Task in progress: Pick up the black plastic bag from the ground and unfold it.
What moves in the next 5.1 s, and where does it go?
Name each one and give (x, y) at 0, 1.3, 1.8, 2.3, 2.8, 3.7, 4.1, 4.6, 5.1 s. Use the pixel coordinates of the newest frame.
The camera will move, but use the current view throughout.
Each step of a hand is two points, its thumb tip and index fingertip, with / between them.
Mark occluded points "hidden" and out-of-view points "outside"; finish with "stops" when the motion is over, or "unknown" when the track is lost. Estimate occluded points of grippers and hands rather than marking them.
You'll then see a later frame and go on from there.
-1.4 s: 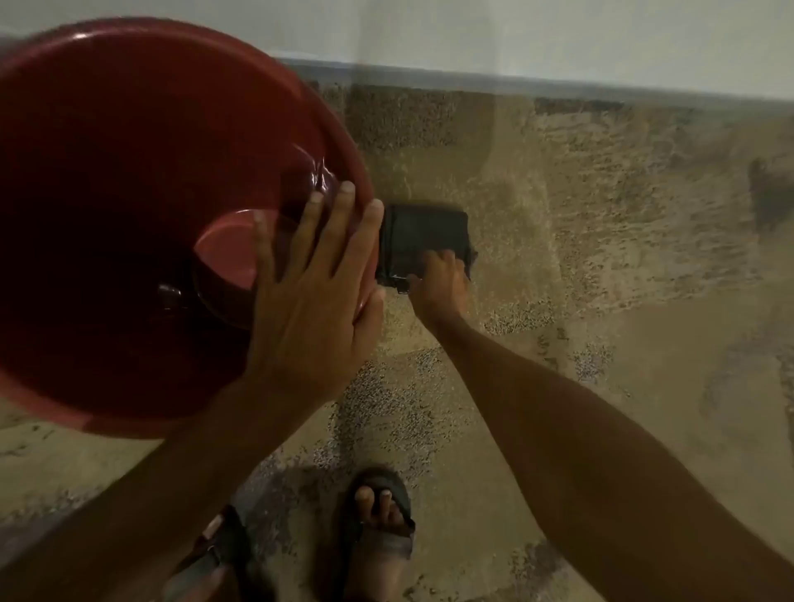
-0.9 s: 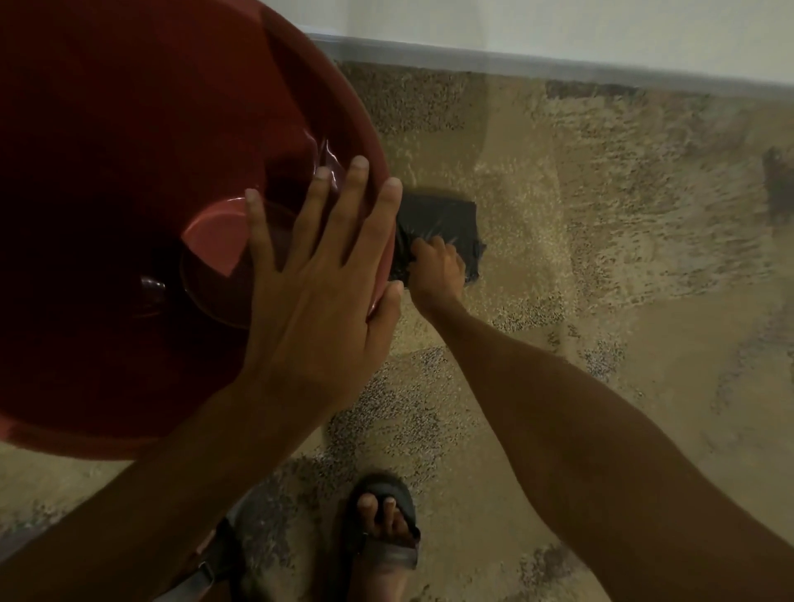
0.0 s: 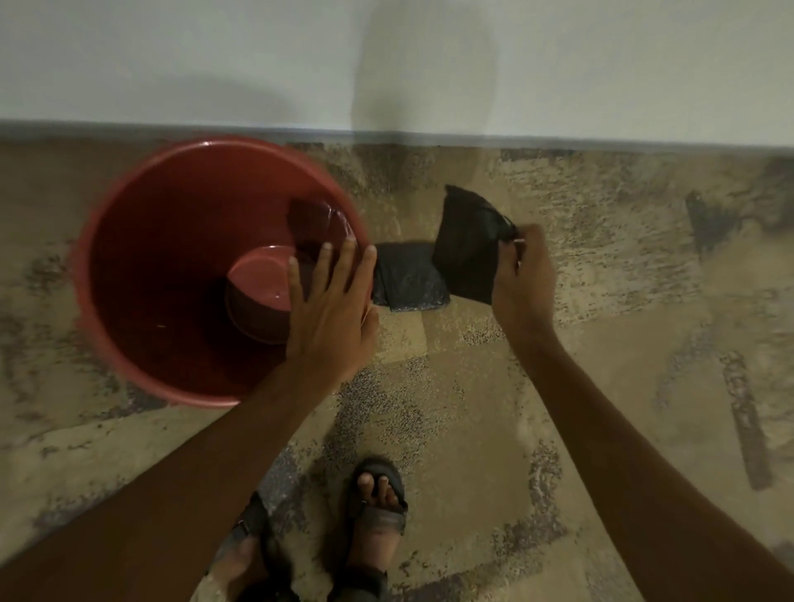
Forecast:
left hand: (378, 306)/(367, 244) (403, 268)/(412, 252) (391, 255)/(399, 240) (459, 309)/(449, 269) (462, 410)/(440, 364) (432, 255)/(399, 280) (447, 273)/(453, 285) (403, 294)/(357, 243) (361, 301)/(455, 214)
right hand: (510, 239)/(504, 239) (417, 287)/(451, 272) (522, 314)/(538, 302) (481, 258)/(479, 254) (565, 270)/(569, 245) (637, 257)/(632, 293) (531, 311)/(556, 287) (627, 260)/(667, 235) (683, 264)/(682, 211)

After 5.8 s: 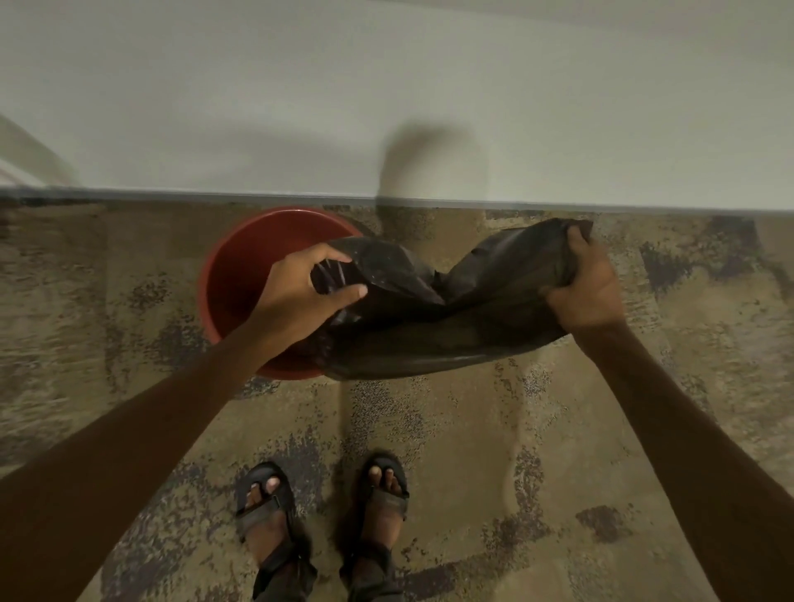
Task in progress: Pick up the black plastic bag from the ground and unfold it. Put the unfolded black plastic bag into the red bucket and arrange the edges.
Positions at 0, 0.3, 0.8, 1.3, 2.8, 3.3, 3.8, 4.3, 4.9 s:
black plastic bag: (447, 310) (434, 281) (318, 195) (226, 236) (285, 261) (293, 261) (290, 269) (290, 273) (288, 277)
left hand: (362, 295)/(353, 259) (338, 222)/(334, 178) (40, 143)/outside outside (177, 237)/(199, 233) (187, 239)/(202, 230) (192, 290)/(195, 279) (193, 310)/(200, 308) (200, 344)/(192, 327)
right hand: (543, 288)/(569, 228) (531, 192)/(564, 150) (452, 54)/outside (347, 92)/outside (371, 212)/(359, 199) (375, 215)/(371, 221) (372, 246)/(367, 257) (388, 316)/(395, 283) (392, 328)/(384, 327)

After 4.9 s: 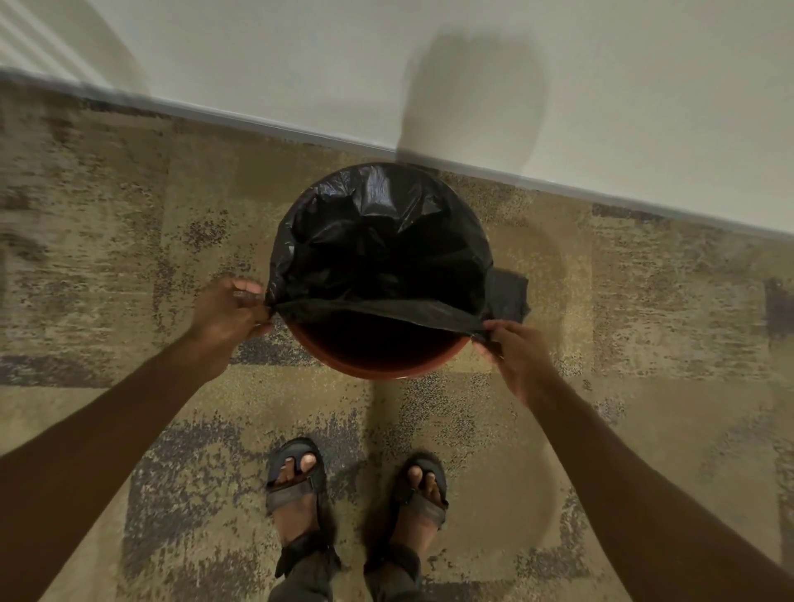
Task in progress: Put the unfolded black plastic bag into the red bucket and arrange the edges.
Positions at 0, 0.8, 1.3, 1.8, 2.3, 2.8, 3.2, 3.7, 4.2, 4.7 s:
black plastic bag: (381, 251) (379, 270) (381, 273) (380, 271) (387, 272) (381, 276) (389, 276) (383, 273) stops
left hand: (269, 313)/(263, 290) (280, 316)/(287, 314) (291, 350)/(288, 330) (277, 344)/(249, 325) (312, 325)/(286, 283) (311, 334)/(283, 288) (313, 332)/(281, 287) (317, 327)/(288, 290) (316, 336)/(307, 320) (318, 342)/(311, 323)
right hand: (489, 335)/(482, 332) (461, 378)/(474, 332) (447, 364)/(468, 332) (484, 370)/(497, 354) (368, 312)/(352, 256) (376, 294)/(368, 260) (359, 308)/(359, 272) (398, 291)/(398, 267) (471, 323)/(475, 311) (472, 322)/(467, 310)

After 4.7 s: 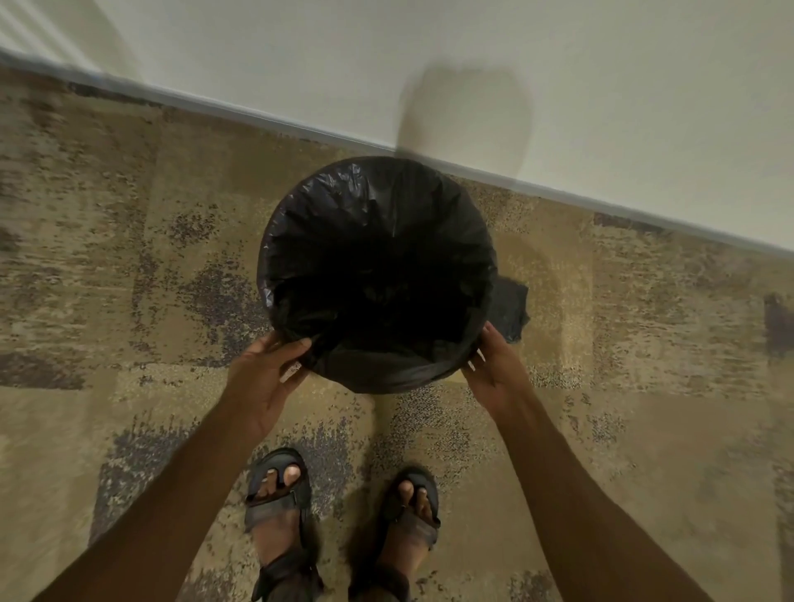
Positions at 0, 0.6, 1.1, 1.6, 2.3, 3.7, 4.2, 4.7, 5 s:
left hand: (307, 345)/(300, 324) (321, 338)/(318, 339) (320, 357)/(315, 344) (271, 262)/(284, 276) (267, 277)/(276, 289) (332, 144)/(323, 172) (330, 143)/(307, 172) (273, 198)/(256, 210) (293, 331)/(292, 337)
right hand: (473, 328)/(467, 315) (440, 333)/(442, 335) (445, 348)/(444, 343) (485, 304)/(462, 318) (476, 325)/(466, 327) (423, 160)/(421, 188) (404, 154)/(404, 200) (494, 213)/(509, 226) (449, 328)/(453, 347)

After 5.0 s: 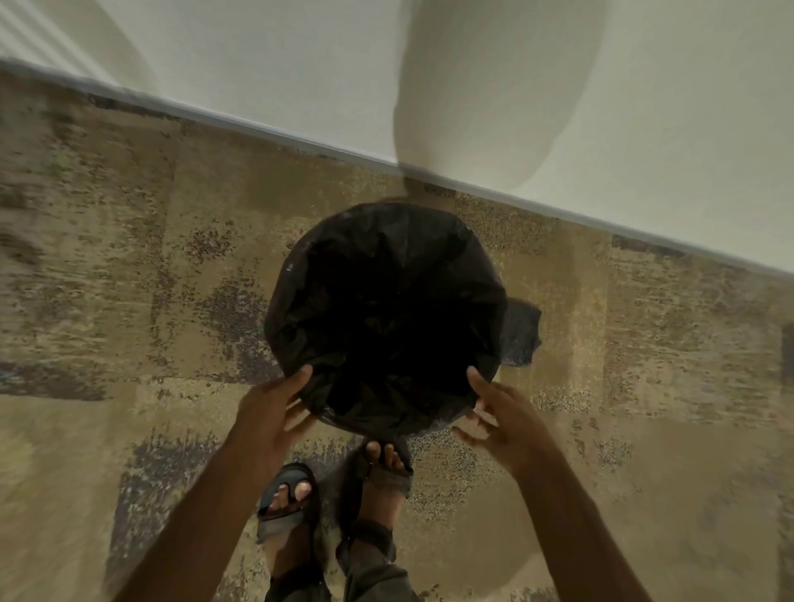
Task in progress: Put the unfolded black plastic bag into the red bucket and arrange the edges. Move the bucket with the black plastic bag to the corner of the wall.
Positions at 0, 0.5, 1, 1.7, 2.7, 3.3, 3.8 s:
black plastic bag: (386, 319) (387, 319) (364, 317) (24, 257) outside outside outside
red bucket: (386, 321) (387, 322) (364, 320) (26, 260) outside outside outside
left hand: (310, 373)/(308, 376) (313, 383)/(299, 361) (287, 382)/(271, 362) outside outside outside outside
right hand: (464, 375)/(466, 387) (460, 391)/(472, 381) (442, 388)/(453, 374) (145, 297)/(164, 277) outside outside outside

